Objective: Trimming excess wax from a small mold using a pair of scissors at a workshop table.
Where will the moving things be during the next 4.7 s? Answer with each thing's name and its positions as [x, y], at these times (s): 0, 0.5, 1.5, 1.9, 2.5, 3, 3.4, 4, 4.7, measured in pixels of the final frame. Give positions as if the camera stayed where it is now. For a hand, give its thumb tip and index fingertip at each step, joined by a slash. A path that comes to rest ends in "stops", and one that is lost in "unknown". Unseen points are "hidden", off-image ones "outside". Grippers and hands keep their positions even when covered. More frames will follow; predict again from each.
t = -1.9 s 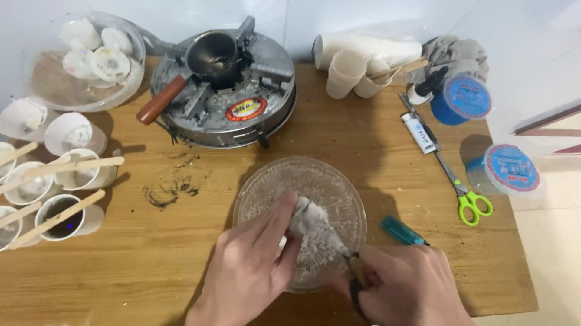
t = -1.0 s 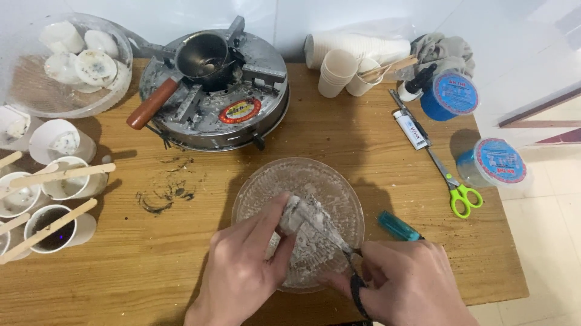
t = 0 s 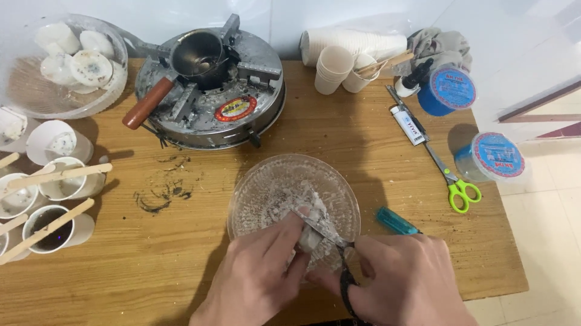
black-handled scissors: [341, 246] [343, 245] [349, 239] [352, 240] [350, 244] [350, 247] stops
small grey-white molded wax candle: [309, 235] [302, 224] [305, 229] [305, 230] [301, 228] [293, 227] stops
left hand: [301, 243]/[309, 216] [296, 237]/[296, 205] [288, 247]/[311, 214] [293, 244]/[312, 216] [304, 244]/[309, 213] [290, 243]/[303, 212] [293, 244]/[306, 216] [298, 242]/[308, 215] [297, 244]/[302, 215]
right hand: [317, 270]/[375, 279] [328, 263]/[373, 272] [330, 265]/[383, 253] [328, 274]/[386, 256] [332, 274]/[389, 265] [332, 278]/[387, 270] [328, 281]/[391, 274] [325, 278]/[379, 270] [325, 281]/[382, 277]

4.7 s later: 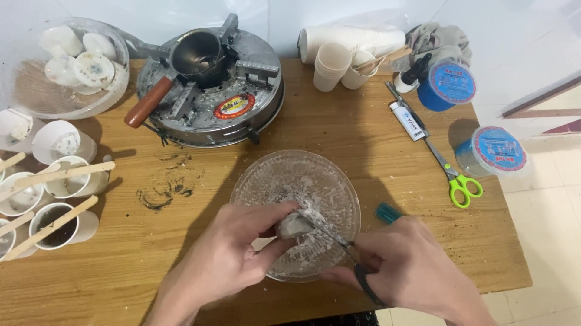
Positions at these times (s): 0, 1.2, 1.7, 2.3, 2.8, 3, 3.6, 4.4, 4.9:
left hand: [295, 239]/[300, 210] [291, 240]/[296, 210] [296, 241]/[299, 211] [293, 235]/[290, 233] [296, 240]/[297, 213] [297, 237]/[298, 218] [293, 238]/[294, 207] [282, 238]/[287, 204] [285, 234]/[291, 205]
right hand: [325, 276]/[381, 272] [327, 271]/[380, 270] [319, 275]/[365, 261] [319, 271]/[374, 274] [323, 269]/[371, 266] [321, 269]/[374, 271] [319, 286]/[380, 275] [313, 275]/[370, 279] [318, 265]/[362, 278]

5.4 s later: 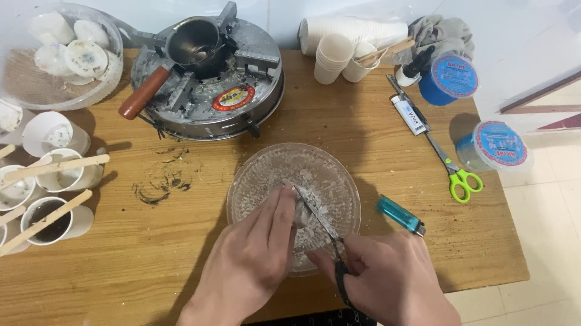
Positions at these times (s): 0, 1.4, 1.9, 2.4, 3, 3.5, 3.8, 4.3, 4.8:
black-handled scissors: [334, 239] [337, 235] [341, 233] [335, 235] [338, 231] [349, 235] stops
small grey-white molded wax candle: [300, 213] [303, 211] [296, 208] [297, 214] [295, 211] [301, 226] [296, 226] stops
left hand: [289, 214]/[289, 191] [284, 214]/[291, 191] [293, 217]/[290, 191] [290, 221]/[287, 193] [290, 221]/[291, 191] [299, 242]/[306, 210] [291, 237]/[299, 210] [291, 239]/[300, 209] [292, 236]/[293, 223]
right hand: [316, 254]/[363, 272] [318, 247]/[362, 260] [313, 261]/[372, 265] [315, 252]/[365, 268] [320, 246]/[367, 260] [323, 265]/[390, 256] [328, 259]/[387, 257] [322, 274]/[386, 255] [330, 253]/[380, 249]

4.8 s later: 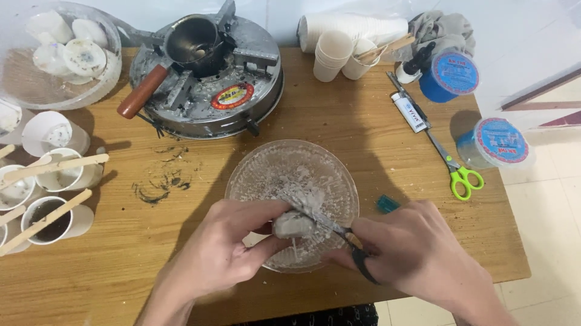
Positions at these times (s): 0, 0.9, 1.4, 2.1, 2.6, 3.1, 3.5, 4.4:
black-handled scissors: [345, 234] [350, 211] [345, 225] [342, 205] hidden hidden hidden [310, 243]
left hand: [290, 236]/[291, 223] [281, 235]/[287, 209] [327, 218]/[335, 212] [311, 205]/[320, 200] [311, 213]/[325, 199] [311, 213]/[324, 202] [310, 225]/[322, 215] [290, 245]/[289, 247]
right hand: [329, 253]/[380, 248] [358, 235]/[397, 223] [353, 236]/[361, 208] [356, 155]/[364, 158] [322, 130]/[327, 119] [333, 127]/[335, 129] [296, 167]/[315, 168] [289, 160]/[281, 121]

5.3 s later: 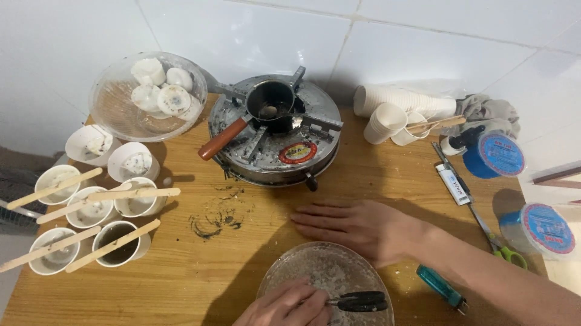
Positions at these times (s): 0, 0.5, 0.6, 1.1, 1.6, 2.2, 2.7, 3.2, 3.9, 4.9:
black-handled scissors: [345, 302] [356, 295] [360, 288] [367, 286] [366, 270] [341, 248] [363, 255] [388, 265] [414, 315] [383, 314]
small grey-white molded wax candle: hidden hidden hidden hidden [352, 297] [342, 282] [347, 291] [371, 302] [355, 286] [360, 298]
left hand: [326, 304]/[324, 298] [335, 306]/[337, 296] [338, 301]/[343, 291] [355, 322]/[347, 291] [349, 300]/[349, 278] [356, 304]/[352, 275] [366, 312]/[360, 279] [377, 324]/[377, 286] [341, 293]/[351, 268] [349, 296]/[351, 275]
right hand: [333, 254]/[299, 230] [436, 201]/[374, 196] [459, 208]/[393, 202] [400, 287]/[378, 261] [391, 287]/[385, 278] [405, 288]/[403, 267] [400, 307]/[377, 282] [404, 282]/[407, 276] outside/[440, 306] [376, 323]/outside

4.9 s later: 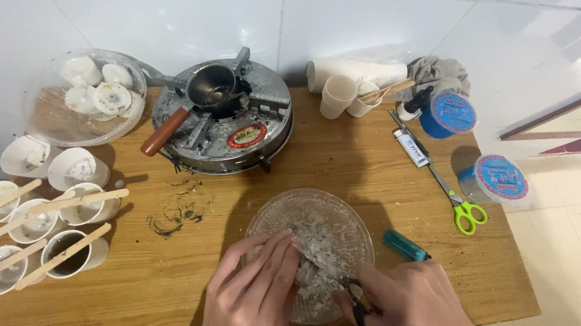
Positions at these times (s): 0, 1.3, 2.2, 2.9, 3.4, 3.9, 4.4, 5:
black-handled scissors: [345, 282] [359, 281] [357, 280] [353, 273] [353, 277] [354, 279] stops
small grey-white molded wax candle: [306, 269] [298, 261] [313, 265] [316, 272] [311, 275] [313, 279] [311, 282] [306, 278]
left hand: [293, 268]/[299, 249] [280, 268]/[293, 242] [296, 273]/[309, 248] [307, 274]/[309, 256] [311, 291]/[310, 254] [313, 291]/[315, 257] [292, 278]/[309, 261] [287, 276]/[306, 260]
right hand: [339, 292]/[364, 293] [378, 303]/[393, 289] [341, 318]/[383, 267] [339, 301]/[385, 294] [341, 313]/[384, 287] [343, 313]/[385, 288] [340, 306]/[375, 287] [339, 313]/[389, 297]

